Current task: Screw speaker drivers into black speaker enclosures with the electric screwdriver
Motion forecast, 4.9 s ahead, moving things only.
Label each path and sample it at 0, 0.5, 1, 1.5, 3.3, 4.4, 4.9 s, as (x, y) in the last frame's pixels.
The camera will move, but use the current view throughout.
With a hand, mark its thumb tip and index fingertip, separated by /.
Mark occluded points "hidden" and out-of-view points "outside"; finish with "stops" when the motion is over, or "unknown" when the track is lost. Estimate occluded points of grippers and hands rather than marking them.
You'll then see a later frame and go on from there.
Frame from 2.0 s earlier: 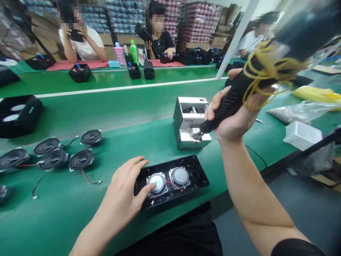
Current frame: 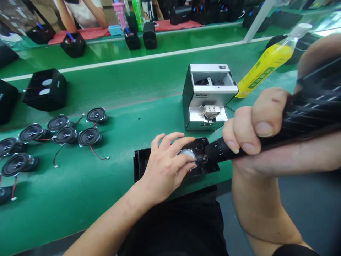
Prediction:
black electric screwdriver with yellow cord: (290, 119) hidden hidden (302, 132) hidden hidden hidden
left hand: (193, 160)/(192, 163) (193, 165)/(189, 166) (194, 167)/(191, 168) (192, 194)/(190, 159) (182, 177)/(190, 159) (196, 166)/(194, 171) (195, 168)/(195, 174)

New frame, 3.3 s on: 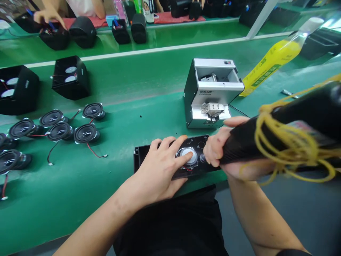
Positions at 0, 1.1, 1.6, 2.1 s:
left hand: (184, 176)/(191, 158) (197, 165)/(196, 170) (196, 167)/(196, 174) (193, 173)/(186, 179)

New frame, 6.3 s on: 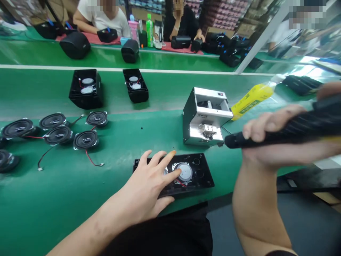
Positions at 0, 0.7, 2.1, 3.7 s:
black electric screwdriver with yellow cord: (293, 129) (289, 86) (214, 178) (291, 138)
left hand: (172, 195)/(182, 173) (171, 194)/(180, 173) (169, 193)/(181, 169) (164, 196)/(173, 170)
right hand: outside/(325, 84) (327, 91)/(263, 82) (253, 208)/(207, 154) outside/(294, 123)

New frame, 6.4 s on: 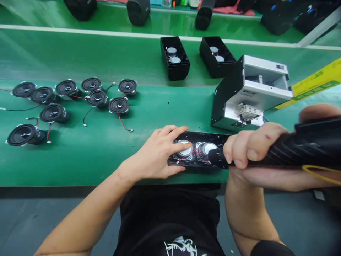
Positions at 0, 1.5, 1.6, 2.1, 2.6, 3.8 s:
black electric screwdriver with yellow cord: hidden (302, 158) (282, 157) (315, 148) outside outside
left hand: (180, 166)/(191, 147) (182, 170)/(192, 150) (181, 170)/(191, 151) (178, 164)/(190, 148) (173, 160)/(188, 147) (167, 161)/(182, 144)

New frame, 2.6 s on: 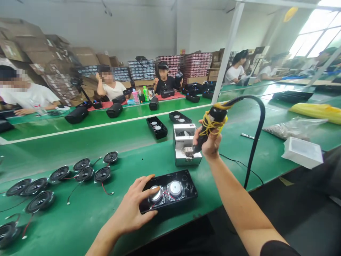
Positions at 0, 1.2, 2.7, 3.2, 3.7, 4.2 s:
black electric screwdriver with yellow cord: (210, 127) (200, 124) (162, 157) (140, 166) (139, 168) (138, 169)
left hand: (151, 210)/(160, 191) (146, 214)/(154, 190) (152, 215)/(153, 194) (152, 216)/(153, 197) stops
right hand: (215, 129)/(198, 129) (205, 125)/(192, 121) (166, 141)/(160, 129) (148, 171)/(133, 160) (143, 170)/(133, 162) (142, 173)/(132, 167)

